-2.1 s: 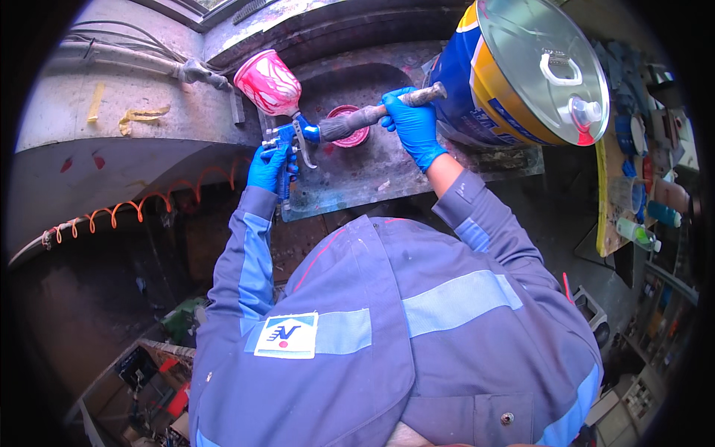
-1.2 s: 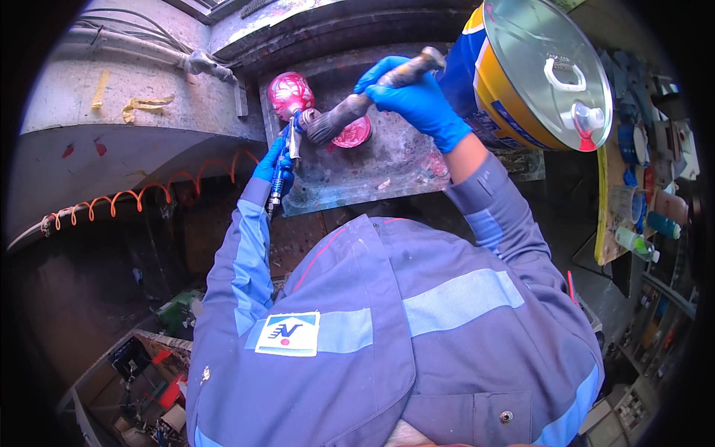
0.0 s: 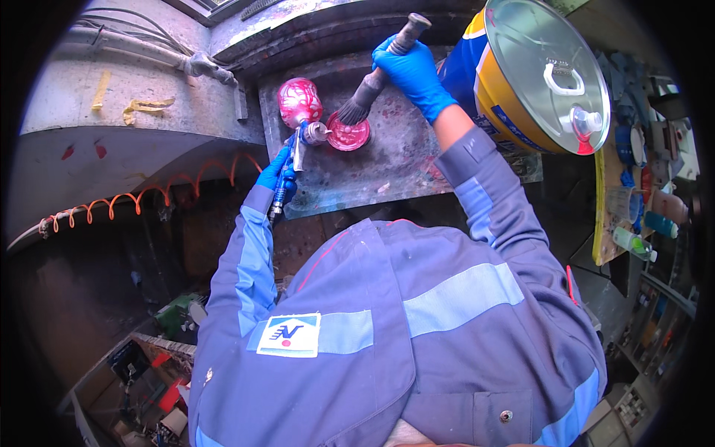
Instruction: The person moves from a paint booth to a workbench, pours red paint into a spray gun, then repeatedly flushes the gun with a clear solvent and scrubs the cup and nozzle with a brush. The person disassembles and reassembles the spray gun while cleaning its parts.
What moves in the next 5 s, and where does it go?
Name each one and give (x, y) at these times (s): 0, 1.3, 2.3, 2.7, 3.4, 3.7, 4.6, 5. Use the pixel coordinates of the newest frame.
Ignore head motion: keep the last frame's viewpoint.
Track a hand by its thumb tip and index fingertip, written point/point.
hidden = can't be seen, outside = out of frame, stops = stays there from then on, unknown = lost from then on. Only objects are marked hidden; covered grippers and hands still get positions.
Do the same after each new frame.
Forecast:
blue spray gun with red-stained cup: (302, 127) (304, 139) (318, 145) (343, 161) (345, 153) (346, 155) (349, 150) (343, 150)
round brush with worn wooden handle: (380, 75) (370, 151) (396, 90) (364, 103) (378, 113) (384, 117) (211, 99) (224, 85)
left hand: (285, 148)/(291, 157) (293, 133)/(309, 132) (293, 177)/(298, 164) (312, 183)/(337, 166) (310, 176)/(325, 154) (311, 181)/(328, 156) (322, 172)/(337, 151) (321, 170)/(332, 153)
right hand: (373, 53)/(375, 52) (366, 172)/(367, 161) (393, 81)/(393, 83) (360, 105)/(360, 99) (392, 110)/(387, 106) (393, 114)/(389, 110) (223, 98)/(228, 96) (234, 83)/(234, 77)

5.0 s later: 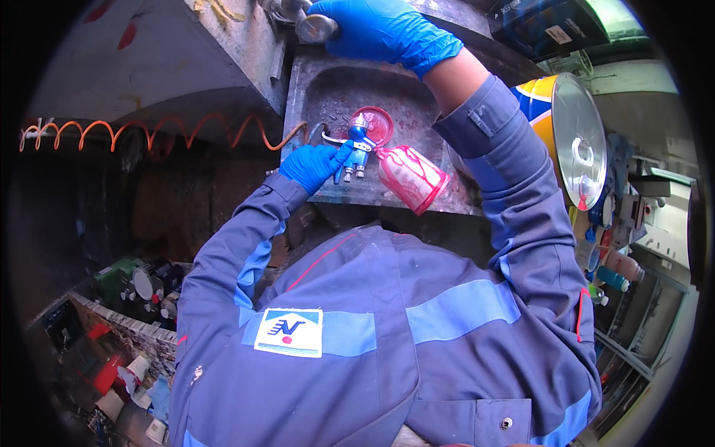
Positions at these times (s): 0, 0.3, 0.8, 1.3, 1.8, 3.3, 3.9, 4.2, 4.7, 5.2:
blue spray gun with red-stained cup: (366, 145) (365, 143) (364, 146) (360, 142) (361, 141) (367, 149) (375, 147) (368, 147) (358, 147) (340, 143)
round brush with worn wooden handle: (315, 31) (409, 82) (420, 125) (398, 118) (403, 98) (396, 98) (362, 66) (393, 72) (418, 105) (427, 112)
left hand: (339, 159)/(353, 145) (323, 155)/(348, 140) (328, 153)/(342, 144) (327, 155)/(341, 147) (327, 154)/(340, 144) (337, 165)/(346, 160) (352, 160)/(358, 158) (338, 163)/(347, 158) (323, 164)/(335, 153) (315, 156)/(322, 147)
right hand: (329, 35)/(328, 29) (398, 85)/(395, 78) (416, 132)/(414, 128) (392, 122)/(390, 117) (391, 102)/(391, 97) (391, 91)/(393, 92) (348, 75)/(350, 64) (381, 71)/(384, 64) (429, 91)/(424, 92) (443, 106)/(438, 104)

